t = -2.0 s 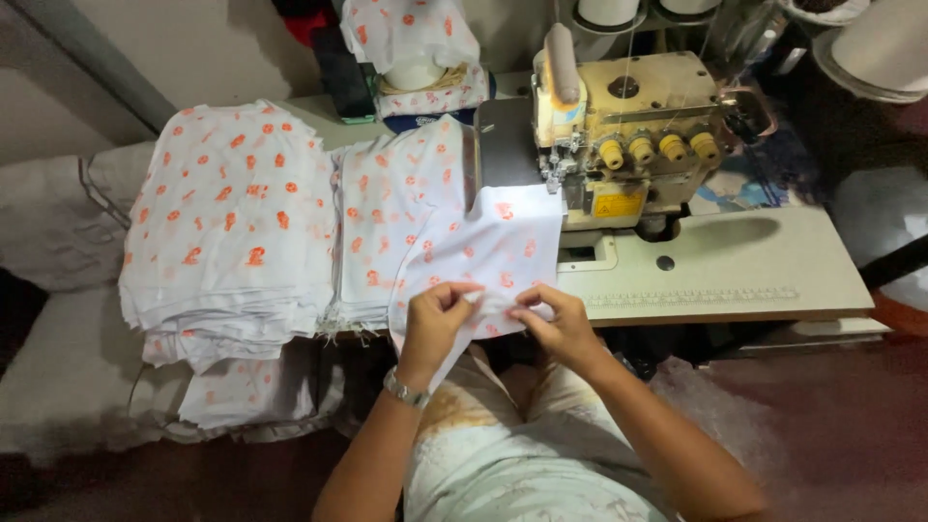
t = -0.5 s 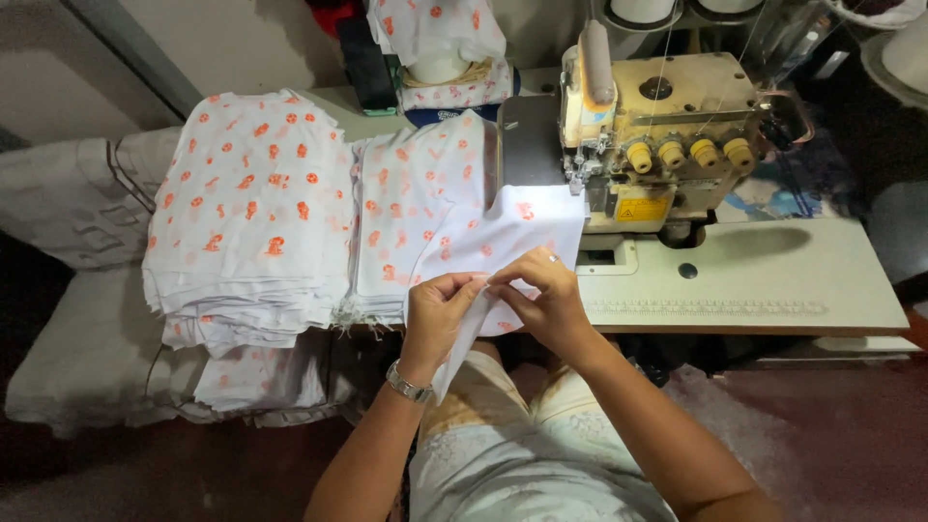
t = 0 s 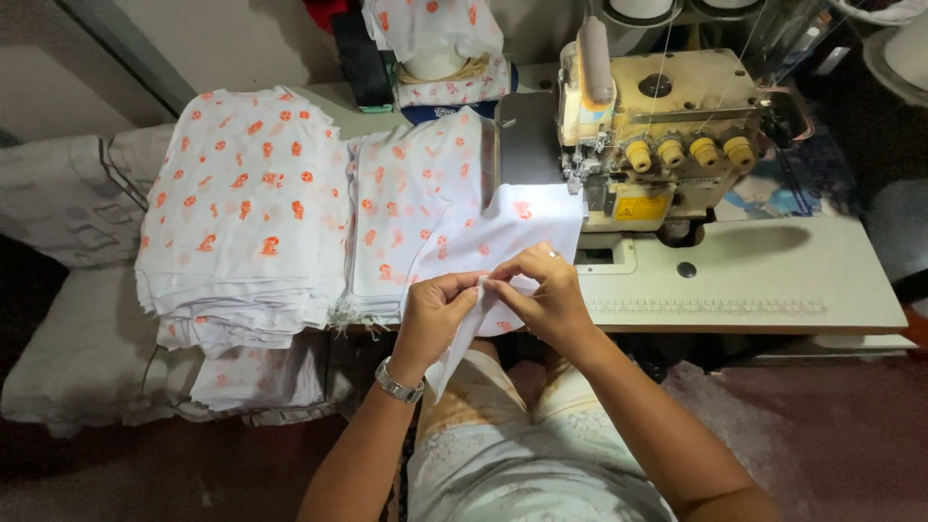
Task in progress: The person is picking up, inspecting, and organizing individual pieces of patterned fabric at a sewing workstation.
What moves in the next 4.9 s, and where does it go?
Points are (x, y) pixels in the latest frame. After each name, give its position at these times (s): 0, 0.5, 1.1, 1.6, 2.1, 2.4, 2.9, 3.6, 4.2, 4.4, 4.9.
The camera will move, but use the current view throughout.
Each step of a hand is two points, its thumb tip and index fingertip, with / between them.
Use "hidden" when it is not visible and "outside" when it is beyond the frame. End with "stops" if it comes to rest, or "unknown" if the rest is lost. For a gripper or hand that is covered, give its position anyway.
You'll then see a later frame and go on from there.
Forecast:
white fabric piece with orange print: (493, 246) (492, 254) (501, 282) (502, 280) (505, 282) (503, 282) (505, 282) (506, 281) (505, 276) (512, 268) (528, 254)
left hand: (478, 289)/(487, 273) (491, 302)/(493, 293) (563, 406)/(549, 416) (559, 404)/(550, 417) (569, 417)/(559, 425) (564, 418)/(554, 423) (565, 425)/(550, 429) (561, 428)/(550, 429) (492, 384)/(499, 371) (495, 316)/(503, 310) (535, 210)/(537, 211)
right hand: (488, 280)/(494, 279) (503, 288)/(516, 270) (560, 259)/(579, 246) (568, 239)/(563, 239) (571, 236)/(562, 242) (569, 271)/(564, 274) (568, 324)/(569, 320) (573, 324)/(578, 321) (580, 327)/(568, 318) (568, 327)/(567, 322) (564, 328)/(565, 325)

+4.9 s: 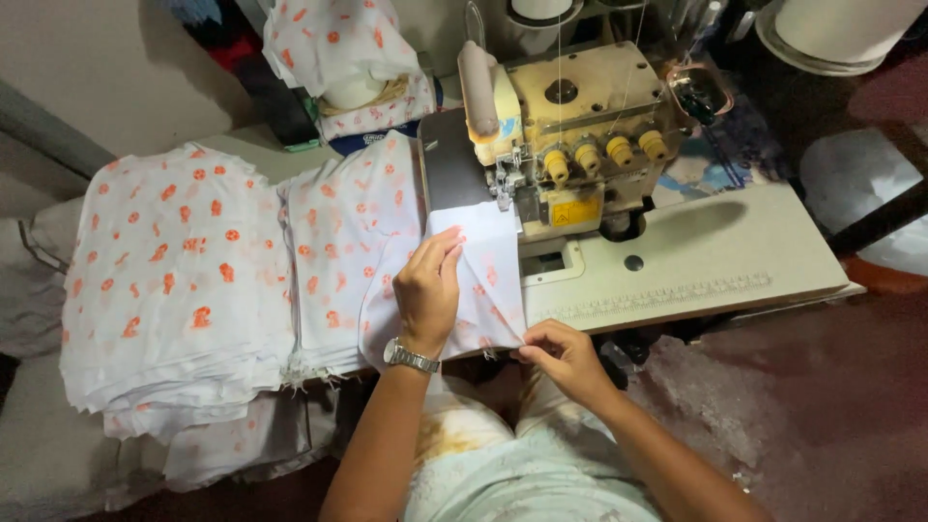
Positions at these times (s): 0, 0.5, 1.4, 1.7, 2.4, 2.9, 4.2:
white fabric piece with orange print: (467, 284) (468, 283) (475, 285) (476, 285) (475, 280) (472, 260) (468, 221)
left hand: (461, 243)/(463, 243) (473, 241)/(470, 239) (471, 238)/(471, 235) (470, 237)/(471, 235) (468, 231)/(472, 232) (467, 213)/(458, 219) (460, 216)/(456, 199)
right hand: (520, 349)/(520, 346) (524, 351)/(526, 348) (535, 354)/(538, 356) (535, 353)/(536, 356) (532, 347)/(531, 349) (522, 326)/(525, 325) (514, 269)/(518, 262)

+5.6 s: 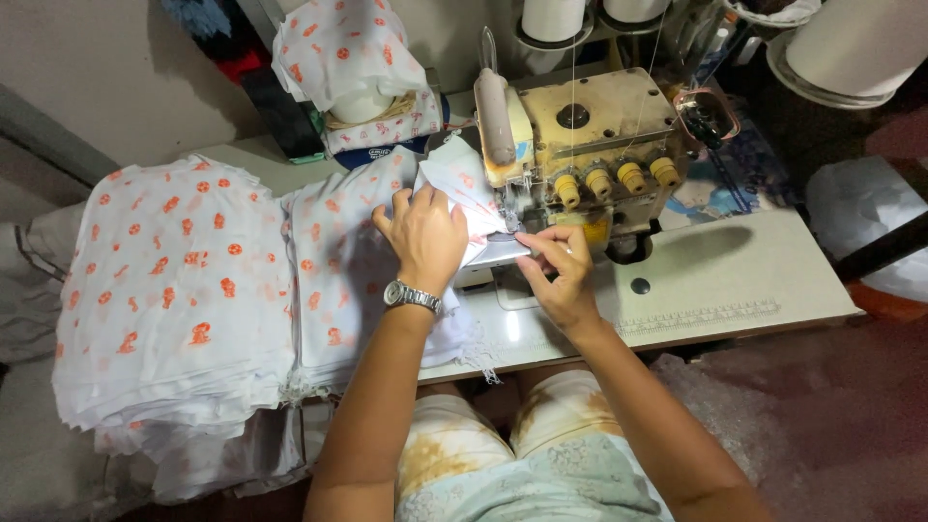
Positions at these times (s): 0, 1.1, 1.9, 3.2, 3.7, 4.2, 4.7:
white fabric piece with orange print: (458, 210) (452, 220) (440, 283) (502, 328) (488, 342) outside (202, 210)
left hand: (455, 212)/(443, 202) (437, 196)/(431, 201) (415, 280)/(388, 244) (497, 322)/(505, 316) (423, 371)/(401, 368) (107, 468)/(110, 484) outside
right hand: (520, 257)/(519, 236) (528, 327)/(525, 316) (504, 300)/(498, 264) (534, 325)/(534, 264) (553, 308)/(565, 315) (506, 361)/(525, 358) (310, 122)/(305, 115)

